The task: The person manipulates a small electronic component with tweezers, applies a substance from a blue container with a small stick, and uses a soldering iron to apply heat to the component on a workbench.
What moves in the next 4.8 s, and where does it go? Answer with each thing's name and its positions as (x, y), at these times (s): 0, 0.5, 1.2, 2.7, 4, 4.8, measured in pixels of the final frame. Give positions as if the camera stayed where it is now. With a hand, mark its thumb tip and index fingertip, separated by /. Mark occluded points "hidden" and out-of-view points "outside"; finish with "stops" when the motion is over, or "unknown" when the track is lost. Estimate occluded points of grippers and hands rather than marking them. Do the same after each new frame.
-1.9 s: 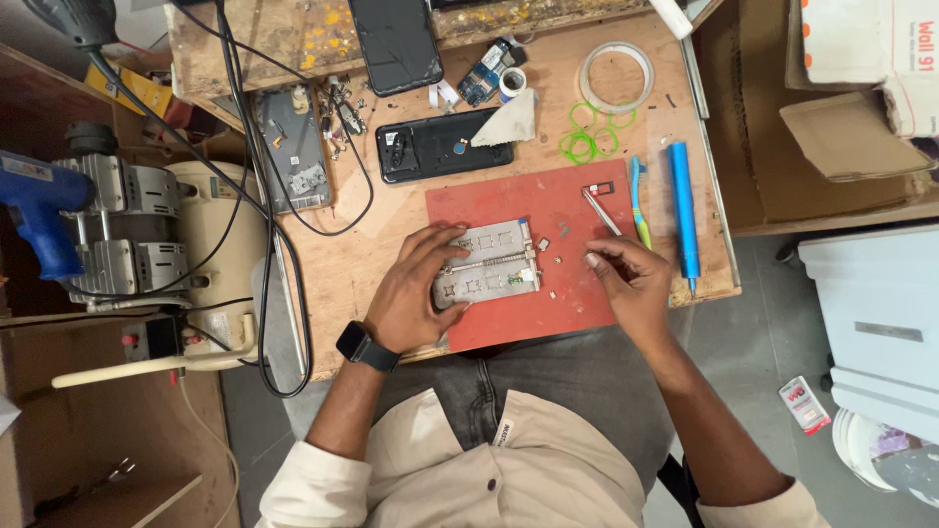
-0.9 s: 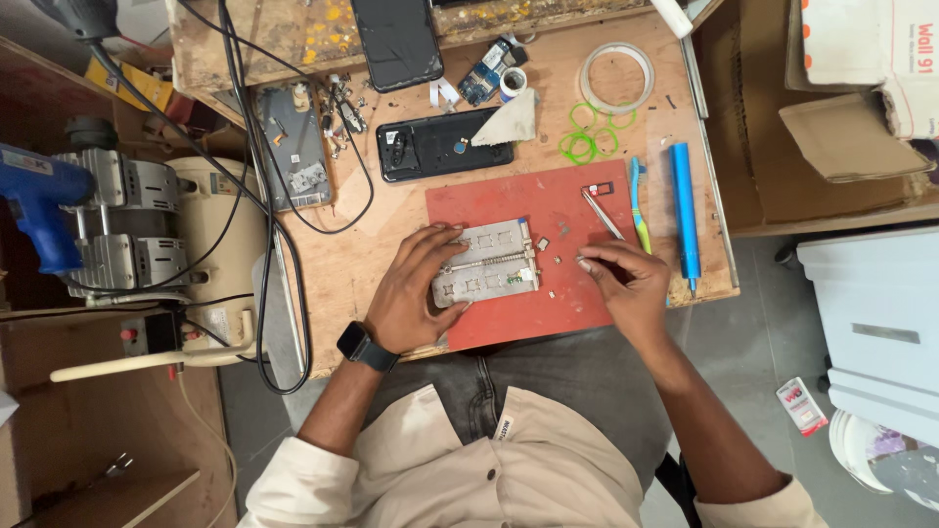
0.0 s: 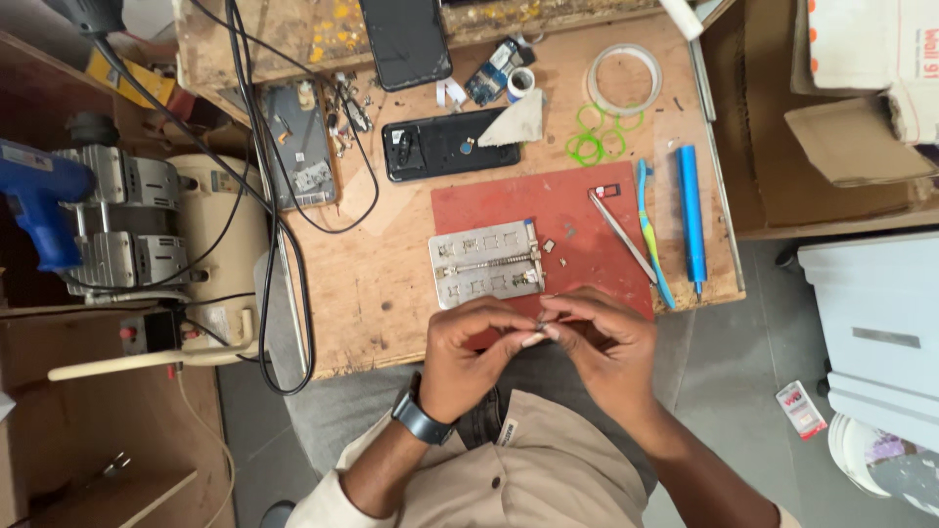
small silver electronic component: (540, 329) (543, 358) (550, 392) stops
left hand: (531, 335)/(531, 323) (541, 366)/(539, 361) (544, 392)/(536, 377) (553, 403)/(540, 390) (550, 402)/(539, 389) (547, 393)/(548, 382)
right hand: (548, 328)/(546, 302) (557, 360)/(555, 348) (558, 392)/(555, 378) (561, 404)/(554, 387) (557, 406)/(552, 387) (559, 395)/(551, 386)

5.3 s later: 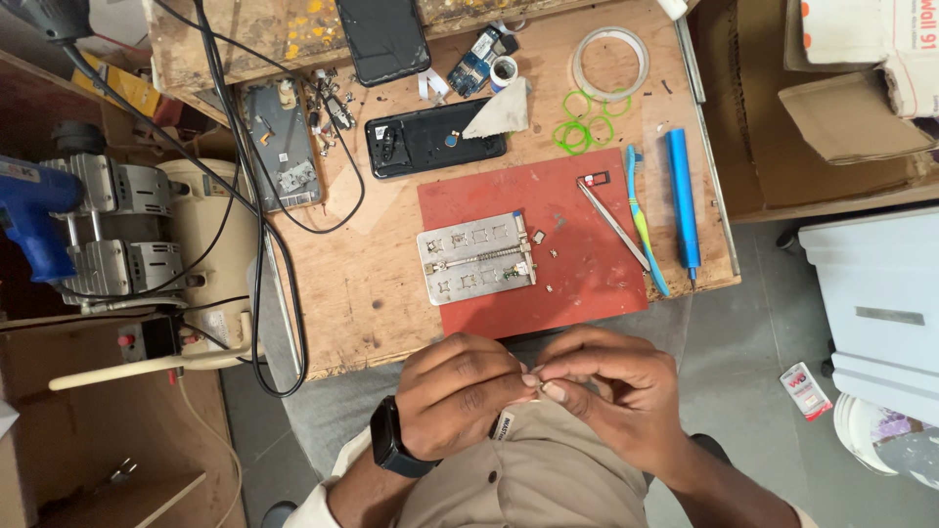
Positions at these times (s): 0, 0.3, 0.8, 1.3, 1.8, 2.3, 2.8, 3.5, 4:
small silver electronic component: (536, 383) (538, 353) hidden hidden hidden hidden (519, 312) stops
metal tweezers: (613, 224) (613, 224) (603, 219) (627, 286) (630, 301) (634, 318) (566, 335) (548, 344) (549, 341)
left hand: (542, 390)/(530, 372) (529, 363)/(527, 340) (492, 298)/(499, 289) (508, 308)/(511, 306) (500, 305)/(506, 302) (490, 291)/(498, 289) (506, 311)/(516, 315) (511, 324)/(520, 321) (509, 323)/(514, 334)
right hand: (549, 383)/(539, 374) (546, 358)/(544, 345) (601, 229)/(611, 216) (624, 308)/(623, 293) (643, 349)/(640, 289) (633, 331)/(638, 296) (565, 347)/(570, 324) (548, 351)/(551, 337) (552, 350)/(557, 334)

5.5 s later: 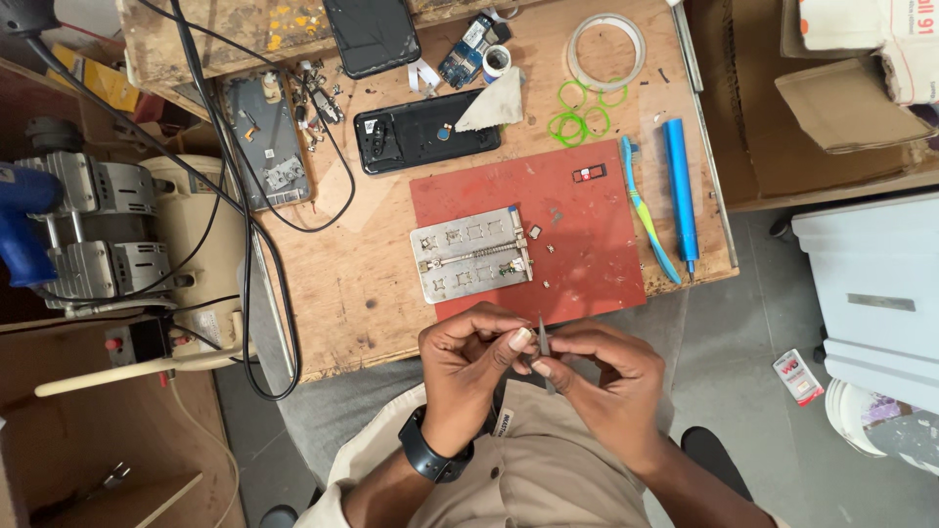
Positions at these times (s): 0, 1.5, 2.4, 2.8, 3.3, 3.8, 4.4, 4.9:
metal tweezers: (546, 355) (548, 349) (551, 348) (557, 347) (557, 347) (555, 351) (565, 336) (558, 346)
left hand: (521, 333)/(524, 326) (531, 341)/(532, 338) (531, 338)/(533, 340) (540, 343)/(543, 340) (541, 346)/(546, 343) (541, 351)/(537, 350) (527, 337)/(529, 333) (530, 341)/(529, 337)
right hand: (540, 365)/(552, 344) (542, 356)/(552, 345) (543, 353)/(557, 342) (550, 350)/(560, 345) (553, 348)/(564, 343) (553, 352)/(566, 350) (558, 346)/(571, 330) (554, 353)/(563, 337)

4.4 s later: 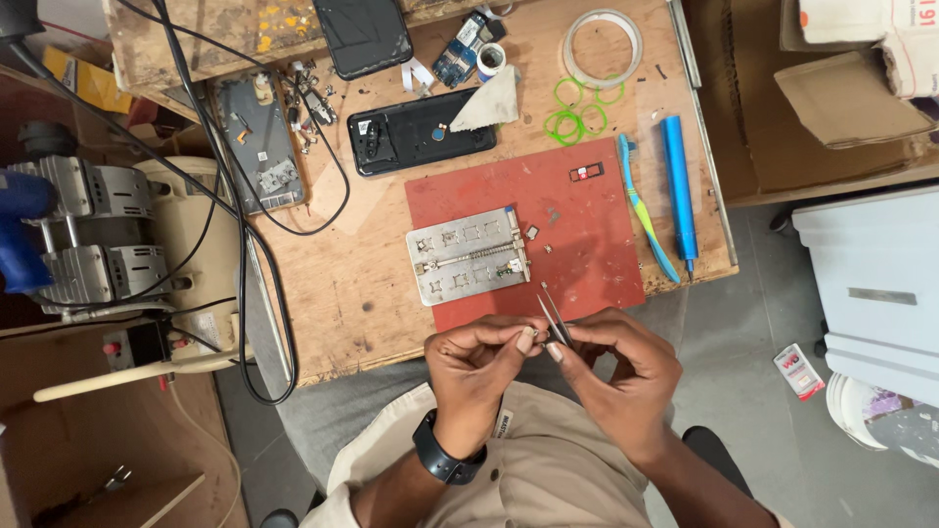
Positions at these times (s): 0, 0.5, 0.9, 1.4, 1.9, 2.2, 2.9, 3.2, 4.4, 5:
small silver electronic component: (537, 337) (538, 338) (539, 339) (540, 340) (538, 338) (537, 338) (535, 335) (541, 351) (555, 376) (557, 374)
metal tweezers: (563, 336) (556, 345) (551, 344) (557, 341) (553, 346) (551, 346) (573, 348) (584, 346) (587, 397) (593, 396)
left hand: (525, 337)/(527, 332) (528, 341)/(527, 337) (530, 342)/(529, 341) (527, 345)/(524, 345) (526, 343)/(525, 342) (529, 344)/(527, 342) (525, 341)/(525, 337) (527, 350)/(527, 347) (536, 368)/(542, 366) (555, 383)/(547, 359)
right hand: (556, 346)/(570, 329) (552, 353)/(561, 336) (550, 352)/(557, 339) (556, 351)/(563, 337) (553, 353)/(562, 337) (552, 353)/(560, 342) (569, 347)/(580, 334) (580, 351)/(585, 331) (559, 369)/(570, 358) (561, 369)/(573, 359)

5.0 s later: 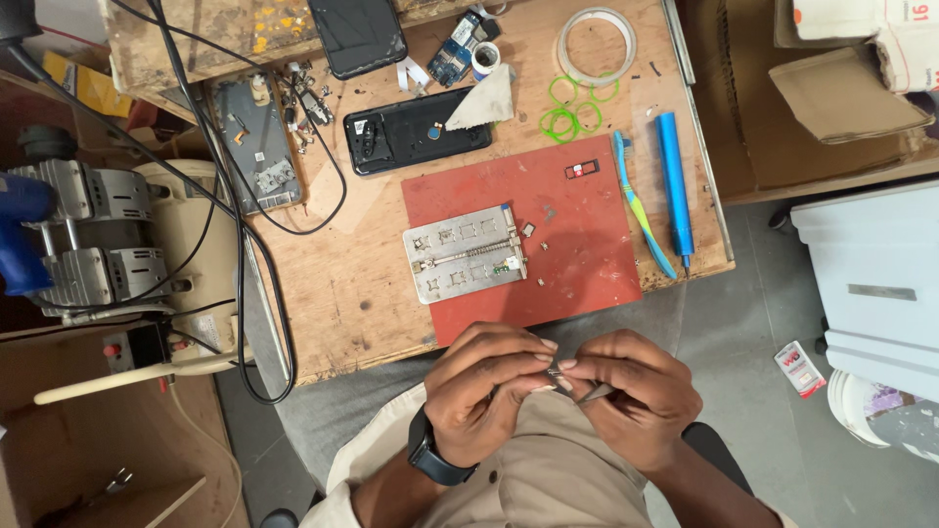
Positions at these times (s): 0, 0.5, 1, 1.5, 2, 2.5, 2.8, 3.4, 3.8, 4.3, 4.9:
metal tweezers: (590, 393) (591, 396) (613, 359) (593, 360) (561, 369) (556, 373) (554, 371) (562, 371) (566, 372) (574, 375) (567, 380)
left hand: (551, 379)/(542, 356) (546, 374)/(542, 366) (545, 375)/(540, 371) (548, 378)/(540, 373) (538, 372)/(535, 361) (541, 373)/(537, 359) (543, 372)/(535, 363) (551, 380)/(540, 377) (555, 384)/(544, 382) (546, 380)/(537, 376) (545, 382)/(539, 374)
right hand: (558, 366)/(569, 356) (559, 369)/(571, 358) (592, 360)/(595, 336) (597, 368)/(586, 332) (565, 384)/(570, 361) (560, 383)/(563, 361) (558, 382)/(561, 359) (562, 376)/(574, 361) (568, 374)/(581, 360) (567, 375)/(585, 354) (560, 382)/(576, 363)

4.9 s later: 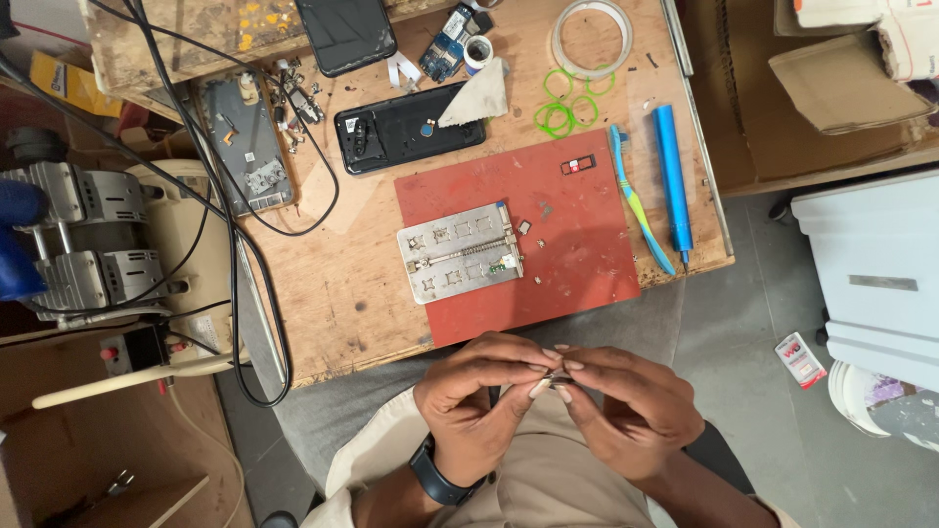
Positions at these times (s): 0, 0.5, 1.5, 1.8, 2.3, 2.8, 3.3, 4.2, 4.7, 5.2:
small silver electronic component: (555, 378) (554, 378) hidden hidden hidden hidden (548, 370) (545, 382) (525, 373) (513, 362)
metal tweezers: (565, 377) (561, 377) (569, 369) (568, 381) (570, 381) (571, 382) (561, 372) (553, 381) (558, 407) (560, 410)
left hand: (543, 379)/(537, 371) (547, 385)/(540, 375) (544, 371)/(543, 362) (539, 369)/(540, 359) (542, 372)/(539, 364) (542, 377)/(532, 372) (540, 374)/(537, 363) (539, 379)/(539, 375) (511, 367)/(512, 368) (501, 356)/(502, 359)
right hand: (558, 379)/(574, 360) (560, 377)/(573, 366) (569, 373)/(581, 357) (562, 376)/(578, 366) (563, 373)/(579, 365) (564, 374)/(578, 366) (557, 382)/(576, 365) (556, 384)/(569, 370) (565, 408)/(558, 402) (563, 415)/(562, 414)

